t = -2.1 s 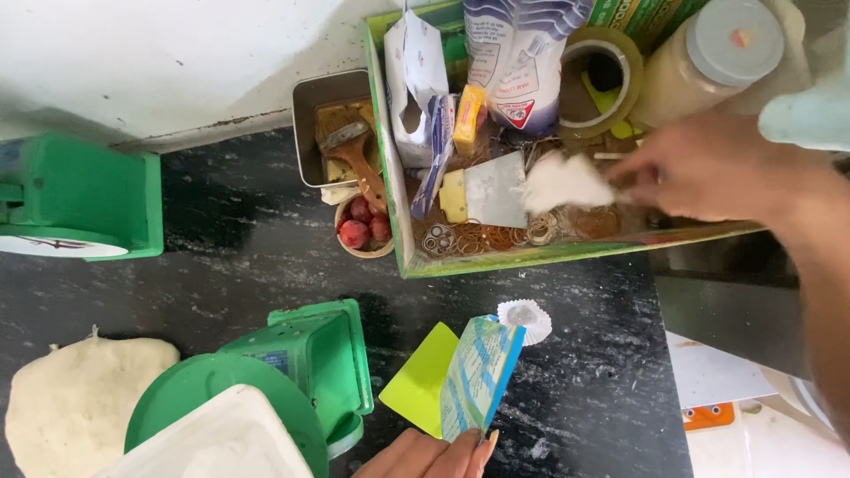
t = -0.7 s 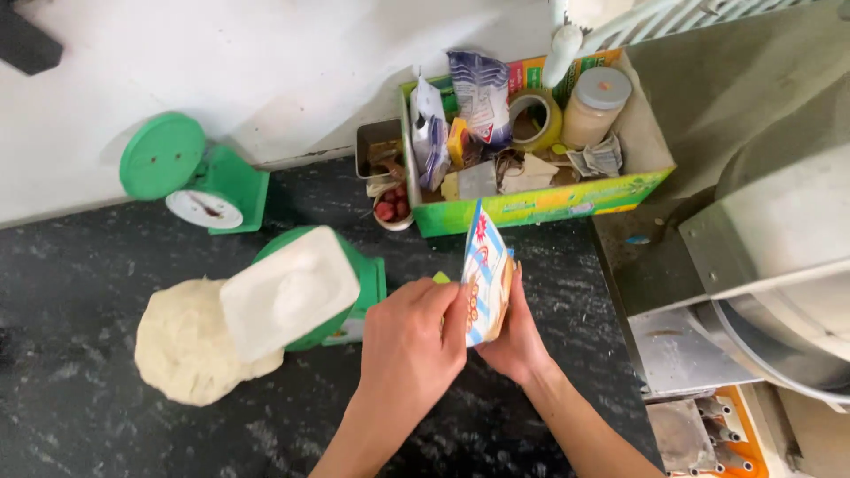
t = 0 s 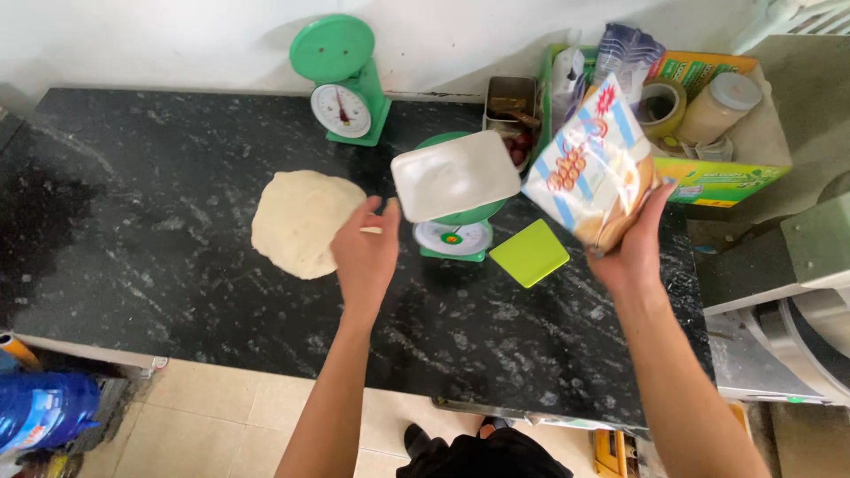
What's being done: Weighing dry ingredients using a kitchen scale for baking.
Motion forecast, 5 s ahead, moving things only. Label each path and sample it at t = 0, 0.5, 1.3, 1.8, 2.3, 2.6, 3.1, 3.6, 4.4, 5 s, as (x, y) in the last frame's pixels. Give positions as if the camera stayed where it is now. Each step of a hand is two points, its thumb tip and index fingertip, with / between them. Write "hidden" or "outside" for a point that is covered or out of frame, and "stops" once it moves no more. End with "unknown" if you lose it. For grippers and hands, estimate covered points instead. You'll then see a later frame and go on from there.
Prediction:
blue-striped Baker 999 bag: (595, 170) (601, 110) (591, 94) (591, 89) (596, 90) (597, 91) (603, 93) stops
white foam tray: (454, 175) (481, 151) (496, 134) stops
left hand: (394, 203)/(383, 200) (428, 163)/(433, 174) (407, 173)/(419, 184) (381, 282)/(385, 286) (387, 279)/(390, 285) stops
right hand: (673, 186)/(618, 161) (694, 115)/(656, 102) (670, 64)/(648, 66) (663, 57)/(642, 61) (684, 61)/(650, 72) (683, 60)/(658, 74) (691, 62)/(667, 76) (693, 70)/(659, 80) (692, 72)/(663, 79) (691, 78)/(663, 77)

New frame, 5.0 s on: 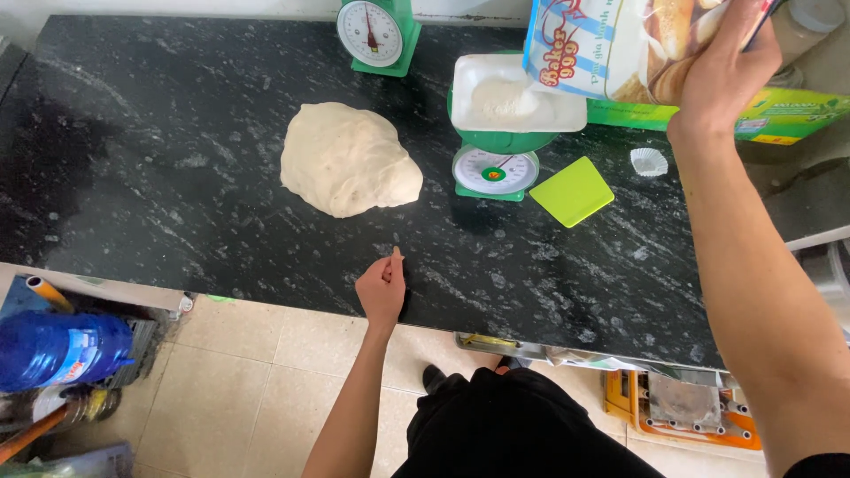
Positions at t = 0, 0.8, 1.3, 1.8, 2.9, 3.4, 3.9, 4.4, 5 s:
blue-striped Baker 999 bag: (637, 42) (649, 46) (640, 52) (663, 56) hidden outside outside outside outside
left hand: (397, 253)/(399, 265) (400, 251)/(401, 263) (397, 248)/(399, 259) (399, 228)/(409, 231) outside outside outside outside outside
right hand: (752, 10)/(716, 10) (762, 2)/(732, 27) (752, 26)/(698, 16) (695, 91)/(647, 69) (702, 64)/(646, 65) (654, 45)/(615, 52) (634, 47)/(615, 53) stops

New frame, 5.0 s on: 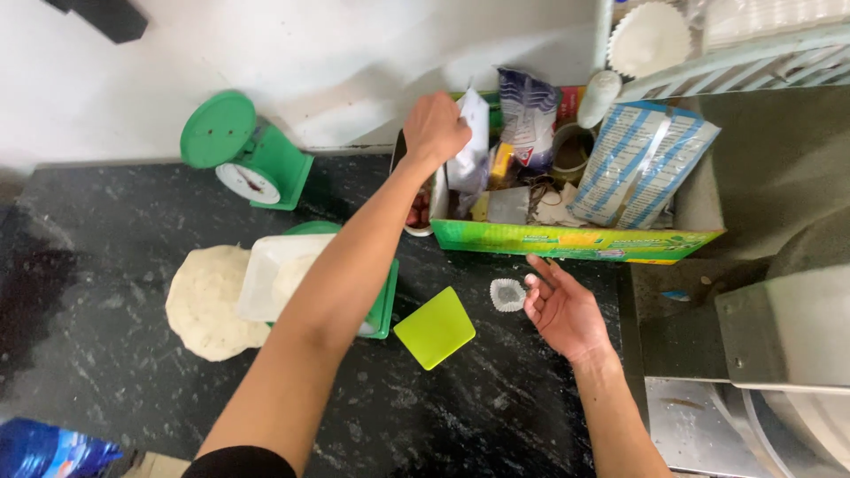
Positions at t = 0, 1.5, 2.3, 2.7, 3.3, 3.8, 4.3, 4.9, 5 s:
white printed yeast bag: (469, 139) (609, 282) (624, 264) (640, 248) (619, 232) (610, 235) (615, 236) stops
white foam tray: (286, 279) (465, 237) (501, 240) stops
left hand: (457, 126)/(448, 132) (430, 221)/(436, 231) (397, 241)/(409, 261) (383, 317)/(383, 325) (390, 323)/(386, 333) (389, 327)/(386, 335) (390, 325)/(385, 339) stops
right hand: (555, 269)/(531, 262) (687, 293)/(623, 250) (706, 287)/(636, 238) (737, 271)/(672, 213) (707, 239)/(695, 197) (692, 230)/(686, 198) (698, 232)/(694, 195) stops

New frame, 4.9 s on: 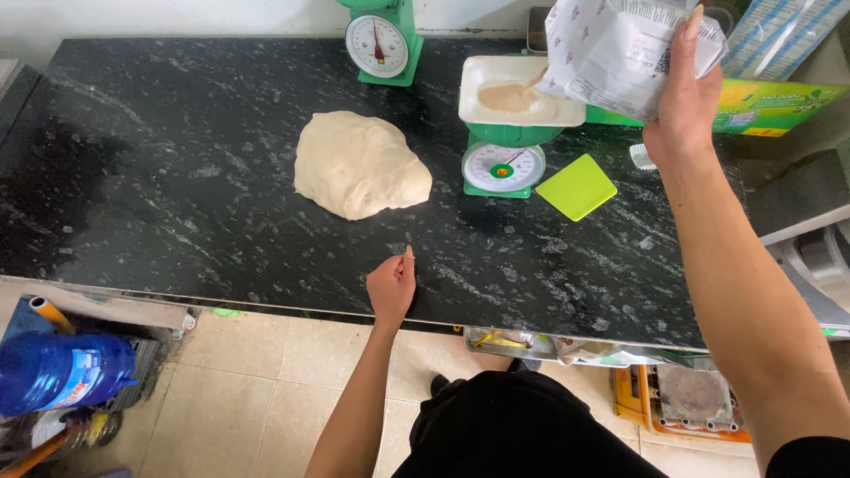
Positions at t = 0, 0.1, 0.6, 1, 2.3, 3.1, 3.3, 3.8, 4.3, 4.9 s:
white printed yeast bag: (627, 53) (627, 54) (624, 56) (630, 59) (638, 57) (649, 49) (638, 67) (565, 70) outside outside
left hand: (410, 251)/(407, 269) (410, 251)/(405, 272) (411, 249)/(407, 269) (412, 248)/(407, 270) (411, 247)/(406, 270) (444, 174)/(452, 175) (554, 27)/(539, 41) (560, 7)/(537, 17) outside (384, 37)/(362, 66)
right hand: (695, 33)/(675, 14) (693, 34)/(676, 13) (698, 33)/(668, 13) (704, 33)/(672, 15) (709, 32)/(687, 13) (731, 58)/(668, 39) (699, 84)/(643, 61) (601, 71)/(548, 69) (588, 84)/(537, 93) (550, 124)/(527, 126)

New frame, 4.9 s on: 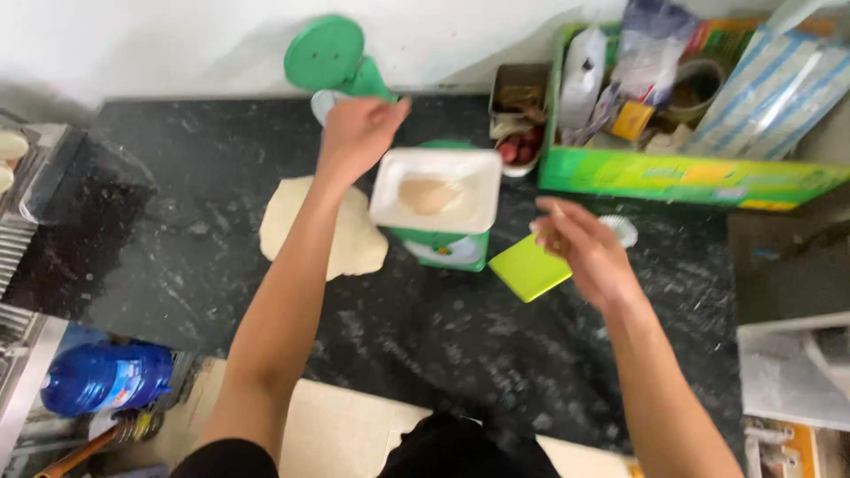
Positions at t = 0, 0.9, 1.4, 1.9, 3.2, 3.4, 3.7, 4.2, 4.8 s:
left hand: (410, 106)/(388, 127) (403, 194)/(423, 203) (551, 346)/(574, 328) unknown
right hand: (565, 208)/(544, 201) (660, 287)/(654, 273) outside/(796, 459) outside unknown

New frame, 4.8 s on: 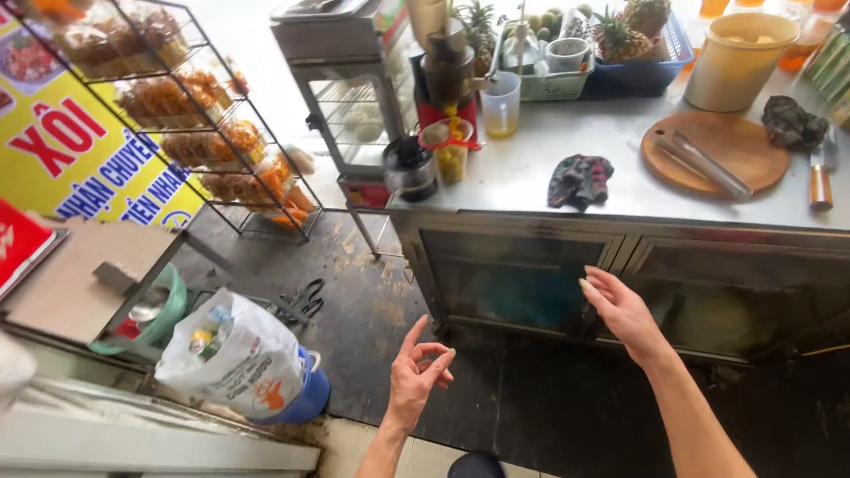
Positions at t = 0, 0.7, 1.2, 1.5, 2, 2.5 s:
dark patterned rag: (580, 182) (544, 183) (515, 184) (523, 164) (560, 163) hidden
left hand: (446, 352)/(438, 328) (548, 197)/(513, 174) (525, 169)/(497, 181) (531, 148)/(507, 158) (543, 145)/(557, 151) (469, 232)/(466, 226)
right hand: (585, 286)/(585, 269) (543, 207)/(538, 191) (521, 182)/(512, 198) (531, 169)/(515, 168) (577, 149)/(581, 145) (507, 203)/(501, 200)

